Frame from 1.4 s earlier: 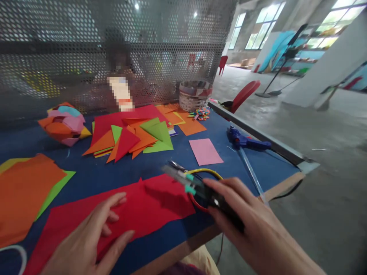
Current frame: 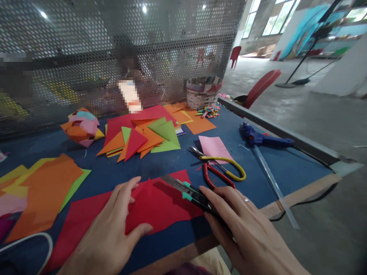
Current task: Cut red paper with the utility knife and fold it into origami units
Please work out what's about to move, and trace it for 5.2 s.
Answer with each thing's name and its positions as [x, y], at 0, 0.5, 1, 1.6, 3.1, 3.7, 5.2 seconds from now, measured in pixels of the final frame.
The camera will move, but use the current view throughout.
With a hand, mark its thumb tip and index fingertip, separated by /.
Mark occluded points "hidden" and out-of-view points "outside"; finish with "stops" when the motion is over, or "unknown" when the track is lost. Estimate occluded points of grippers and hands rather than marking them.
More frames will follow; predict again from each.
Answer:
black and green utility knife: [198, 199] [193, 212] [201, 239] [204, 247] [194, 233] [192, 229] [188, 242]
diagonally folded red paper: [138, 212] [141, 210] [142, 235] [143, 241] [135, 259] [131, 240] [133, 247]
left hand: [143, 216]/[138, 181] [138, 203]/[135, 185] [143, 216]/[142, 197] [155, 251]/[171, 218] [144, 218]/[135, 225] [152, 199]/[149, 206] [137, 241]/[154, 214]
right hand: [213, 210]/[200, 189] [213, 220]/[191, 199] [233, 250]/[201, 224] [251, 270]/[202, 237] [233, 244]/[188, 228] [228, 242]/[184, 223] [222, 253]/[180, 236]

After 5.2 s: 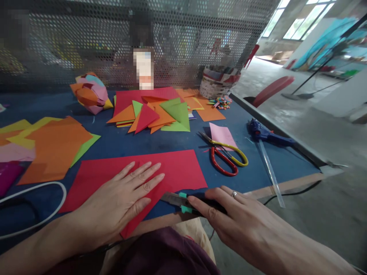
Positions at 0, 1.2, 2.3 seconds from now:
black and green utility knife: [194, 204] [181, 215] [174, 226]
right hand: [222, 215]/[188, 198] [207, 225]/[178, 210] [195, 233]/[171, 221]

